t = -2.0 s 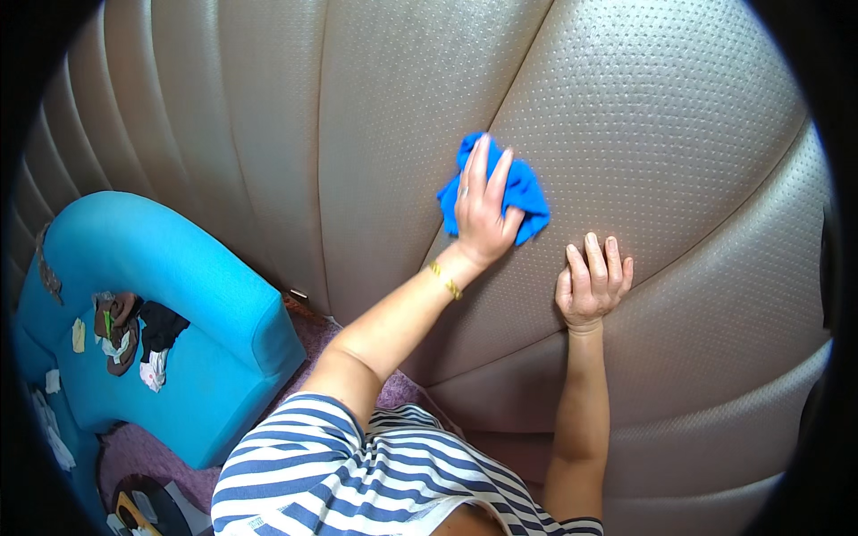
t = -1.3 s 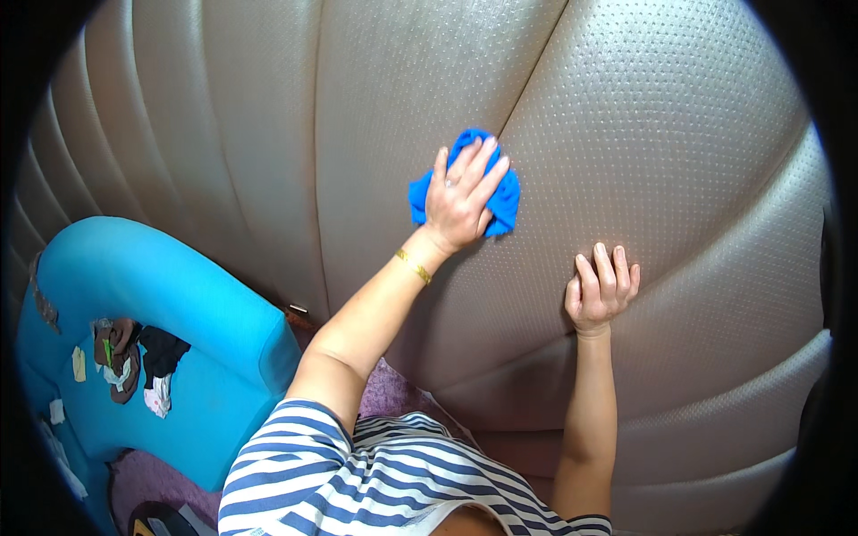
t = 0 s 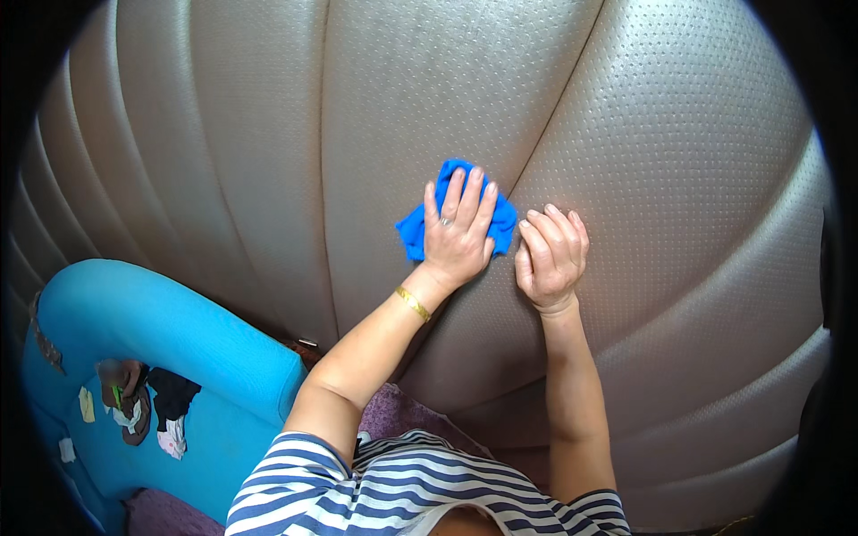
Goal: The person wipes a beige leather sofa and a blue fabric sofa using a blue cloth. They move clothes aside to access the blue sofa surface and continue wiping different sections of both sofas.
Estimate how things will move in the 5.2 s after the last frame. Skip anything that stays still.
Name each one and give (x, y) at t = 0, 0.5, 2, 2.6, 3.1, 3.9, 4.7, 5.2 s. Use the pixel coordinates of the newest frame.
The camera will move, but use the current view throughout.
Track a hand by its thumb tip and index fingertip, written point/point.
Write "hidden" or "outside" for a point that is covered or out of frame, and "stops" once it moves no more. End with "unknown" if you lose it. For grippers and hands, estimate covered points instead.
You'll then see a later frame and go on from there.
blue cleaning cloth: (457, 214) (436, 221) (432, 223) (429, 294) (439, 280) (401, 264) (368, 238) (384, 155)
left hand: (488, 227)/(491, 183) (458, 227)/(446, 179) (458, 228)/(430, 184) (455, 304)/(447, 277) (465, 287)/(459, 262) (416, 265)/(389, 237) (392, 237)/(366, 206) (409, 160)/(383, 116)
right hand: (528, 240)/(523, 224) (532, 238)/(526, 222) (517, 210)/(508, 193) (513, 210)/(504, 195) (511, 204)/(502, 189) (513, 207)/(503, 189) (447, 229)/(440, 208) (448, 228)/(441, 212)

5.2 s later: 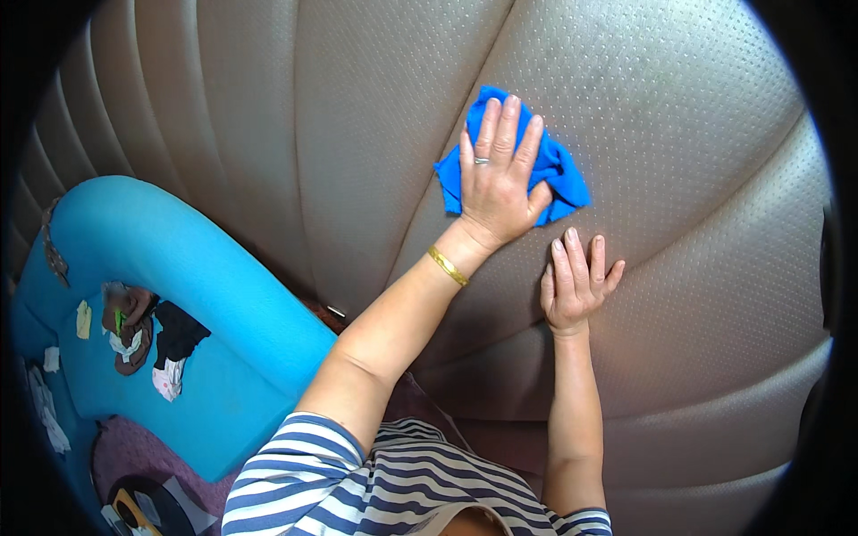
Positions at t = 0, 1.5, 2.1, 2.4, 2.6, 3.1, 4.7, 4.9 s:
blue cleaning cloth: (516, 161) (427, 251) (457, 215) (489, 232) (488, 234) (503, 169) (427, 113) (403, 171)
left hand: (539, 177)/(532, 118) (421, 243)/(401, 225) (468, 202)/(432, 179) (515, 245)/(511, 197) (516, 254)/(512, 203) (553, 199)/(548, 137) (477, 132)/(487, 93) (445, 189)/(458, 160)
right hand: (552, 261)/(552, 242) (551, 262)/(542, 247) (553, 261)/(545, 249) (547, 264)/(548, 249) (536, 260)/(544, 243) (546, 259)/(558, 236) (495, 113)/(492, 92) (490, 116)/(487, 95)

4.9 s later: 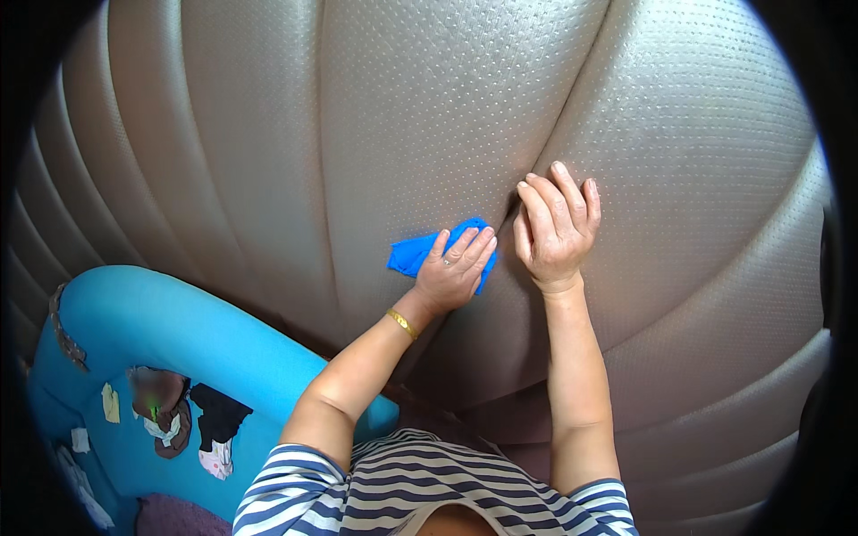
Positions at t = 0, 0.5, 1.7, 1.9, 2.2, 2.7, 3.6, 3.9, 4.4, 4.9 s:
blue cleaning cloth: (442, 255) (443, 206) (424, 307) (436, 293) (433, 259) (424, 256) (396, 218) (394, 149) (392, 262) (370, 207)
left hand: (484, 265)/(492, 238) (495, 213)/(473, 160) (455, 314)/(439, 287) (468, 297)/(440, 265) (474, 263)/(449, 226) (445, 242)/(402, 216) (427, 209)/(386, 172) (448, 145)/(404, 92) (408, 252)/(371, 225) (393, 199)/(353, 166)
right hand: (528, 208)/(525, 189) (524, 204)/(524, 179) (469, 216)/(481, 177) (460, 224)/(471, 185) (462, 224)/(476, 184) (461, 228)/(475, 189) (458, 200)/(468, 163) (466, 201)/(471, 169) (465, 193)/(465, 163) (467, 196)/(463, 167)

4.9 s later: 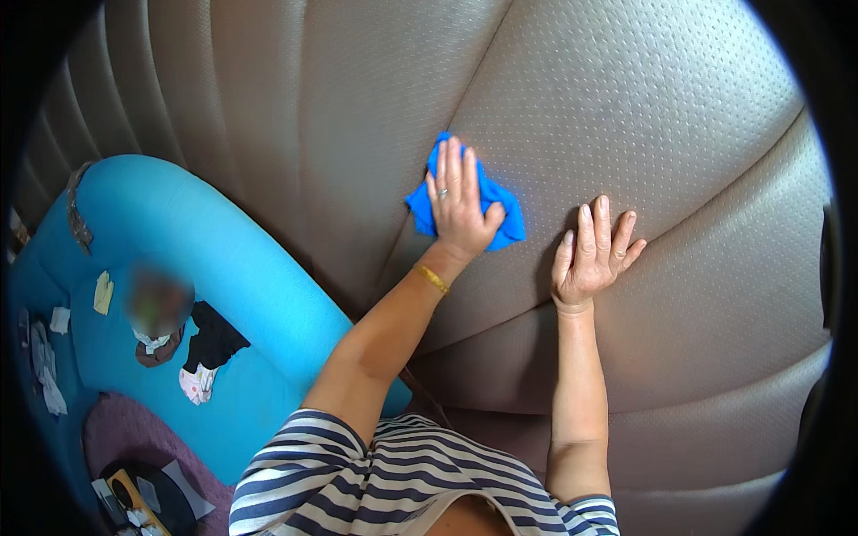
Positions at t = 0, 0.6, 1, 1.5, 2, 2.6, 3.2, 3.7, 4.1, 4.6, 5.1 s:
blue cleaning cloth: (465, 198) (459, 242) (422, 267) (469, 252) (514, 150) (569, 183) (445, 215) (419, 266) (459, 276) (524, 292) (537, 228)
left hand: (489, 199)/(464, 150) (466, 234)/(435, 200) (417, 257)/(398, 234) (480, 237)/(447, 207) (555, 149)/(527, 88) (612, 194)/(620, 148) (454, 202)/(433, 165) (415, 255)/(395, 235) (451, 254)/(426, 252) (519, 278)/(517, 245) (511, 259)/(513, 218)
right hand: (570, 232)/(578, 204) (573, 226)/(575, 200) (570, 228)/(574, 203) (568, 228)/(575, 202) (570, 245)/(583, 214) (591, 258)/(605, 236) (570, 231)/(575, 211) (570, 229)/(570, 212) (520, 273)/(525, 250) (551, 285)/(553, 270) (538, 222)/(543, 197)

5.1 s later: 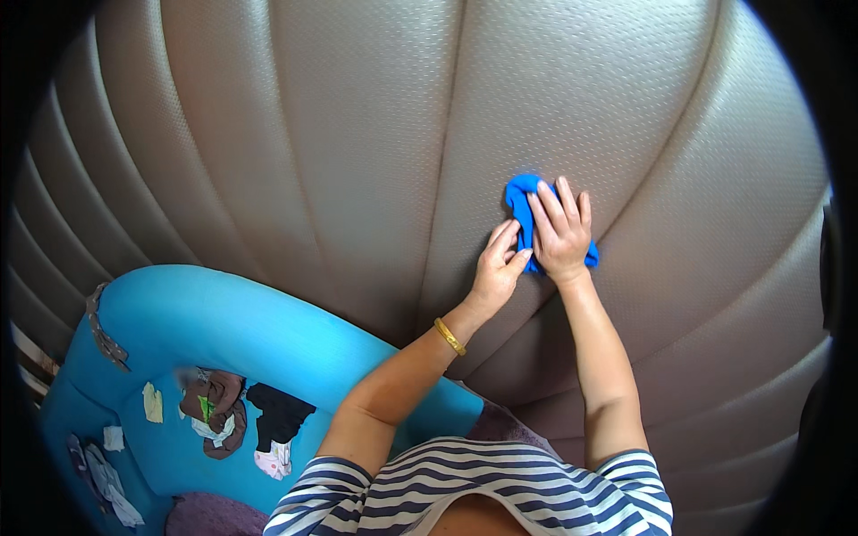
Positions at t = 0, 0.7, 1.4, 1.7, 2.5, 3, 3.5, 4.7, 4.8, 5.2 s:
blue cleaning cloth: (539, 221) (456, 251) (431, 238) (356, 202) (427, 153) (419, 203) (416, 184) (366, 131) (340, 126) (340, 166)
left hand: (526, 254)/(516, 220) (408, 230)/(432, 224) (412, 223)/(422, 220) (357, 192)/(358, 180) (444, 167)/(450, 140) (440, 214)/(440, 189) (443, 198)/(440, 170) (402, 137)/(381, 105) (373, 125)/(346, 97) (367, 160)/(339, 137)
right hand: (537, 216)/(534, 194) (434, 269)/(424, 253) (435, 228)/(427, 217) (454, 244)/(451, 230) (478, 192)/(469, 177) (473, 190)/(464, 174) (474, 191)/(464, 174) (428, 172)/(414, 150) (423, 173)/(410, 151) (410, 178)/(403, 155)

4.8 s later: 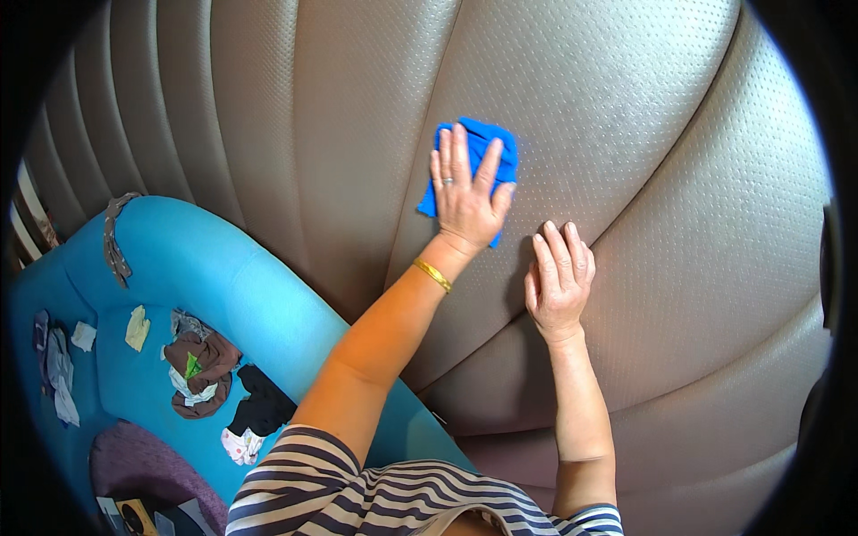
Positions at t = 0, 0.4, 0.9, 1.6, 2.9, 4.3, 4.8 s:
blue cleaning cloth: (472, 169) (450, 210) (422, 212) (456, 309) (402, 392) (469, 472) (458, 461)
blue fabric sofa: (239, 362) (239, 362) (239, 362) (239, 362) (229, 379) (252, 378) (255, 379)
left hand: (508, 185)/(494, 141) (480, 216)/(464, 179) (436, 210)/(417, 182) (440, 281)/(416, 283) (373, 379)/(368, 368) (388, 392)/(388, 377) (420, 428)/(425, 415)
right hand: (537, 263)/(537, 236) (519, 258)/(525, 232) (520, 257)/(523, 235) (481, 355)/(488, 336) (392, 410)/(395, 390) (458, 476)/(474, 464) (434, 479)/(447, 460)

